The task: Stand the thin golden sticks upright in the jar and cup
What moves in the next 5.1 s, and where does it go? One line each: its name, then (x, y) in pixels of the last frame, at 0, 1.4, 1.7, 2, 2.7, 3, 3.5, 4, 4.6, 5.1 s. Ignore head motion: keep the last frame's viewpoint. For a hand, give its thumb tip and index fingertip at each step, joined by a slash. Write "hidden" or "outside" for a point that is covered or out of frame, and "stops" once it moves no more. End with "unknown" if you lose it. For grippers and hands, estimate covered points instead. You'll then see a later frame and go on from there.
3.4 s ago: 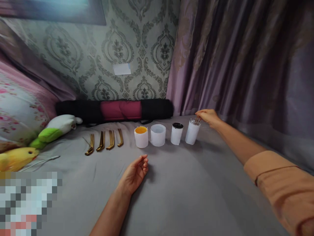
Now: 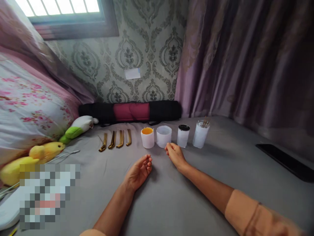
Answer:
left hand: (148, 157)/(150, 156) (140, 148)/(139, 150) (132, 143)/(132, 143) (128, 141)/(130, 141) (130, 142)/(130, 139) (131, 143)/(131, 139) (129, 143)/(131, 141) (129, 143)/(131, 141) (131, 138)/(130, 139) (134, 138)/(134, 137)

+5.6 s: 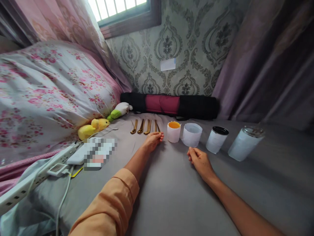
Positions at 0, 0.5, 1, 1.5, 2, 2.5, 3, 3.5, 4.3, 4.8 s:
thin golden stick: (158, 128) (159, 133) (161, 127) (186, 129) (201, 147) (198, 148) (195, 148) (194, 149) (198, 149) (195, 151)
left hand: (162, 135)/(163, 133) (165, 140)/(166, 139) (169, 145)/(172, 141) (176, 153)/(181, 150) (180, 161)/(187, 157) (178, 160)/(185, 156) (177, 158)/(182, 159) (176, 157)/(181, 158) (178, 161)/(182, 155) (180, 159)/(183, 158)
right hand: (190, 148)/(188, 156) (190, 149)/(188, 156) (190, 149)/(188, 156) (190, 150)/(186, 153) (190, 153)/(187, 150) (192, 155)/(188, 149) (193, 149)/(190, 149) (194, 149)/(190, 149) (196, 148)/(193, 149) (197, 150)/(194, 150)

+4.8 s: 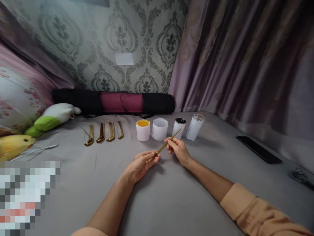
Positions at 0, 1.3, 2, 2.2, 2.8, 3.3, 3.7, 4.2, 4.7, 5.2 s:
thin golden stick: (168, 142) (171, 145) (203, 127) (212, 120) (226, 102) (216, 104) (208, 107) (204, 111) (201, 112) (200, 114)
left hand: (156, 154)/(158, 152) (154, 155)/(157, 153) (149, 152)/(151, 149) stops
right hand: (169, 140)/(166, 142) (189, 130)/(188, 133) (226, 116)/(226, 118) (238, 108)/(238, 109) (254, 85)/(247, 90) (235, 84)/(230, 89) (218, 91)/(215, 95) (208, 99)/(205, 101) (204, 103)/(202, 104) (201, 107)/(200, 108)

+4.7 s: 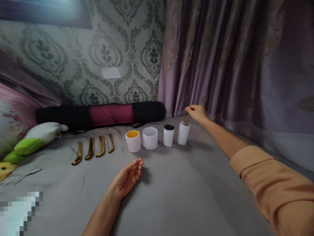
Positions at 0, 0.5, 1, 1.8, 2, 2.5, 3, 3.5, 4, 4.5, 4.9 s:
left hand: (138, 164)/(141, 160) (138, 163)/(141, 159) (138, 163)/(141, 159) (138, 163)/(141, 159) (138, 164)/(140, 159) (138, 163)/(140, 160) (137, 162)/(139, 160) (138, 166)/(139, 160) (138, 162)/(139, 159) (131, 156)/(129, 157) (117, 147)/(115, 148)
right hand: (187, 108)/(186, 109) (185, 112)/(185, 113) (185, 114)/(186, 115) (189, 113)/(188, 114) (193, 110)/(191, 112) (203, 114)/(202, 114) (171, 143)/(171, 146) (153, 148)/(152, 151) (155, 146)/(153, 154) (154, 147)/(152, 155) (153, 147)/(152, 155)

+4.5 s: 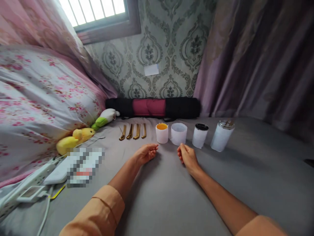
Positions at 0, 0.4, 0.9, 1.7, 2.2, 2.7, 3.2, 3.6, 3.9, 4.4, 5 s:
left hand: (158, 146)/(157, 146) (149, 136)/(147, 136) (147, 133)/(147, 133) (147, 135)/(145, 135) (148, 135)/(145, 136) (145, 136)/(145, 135) stops

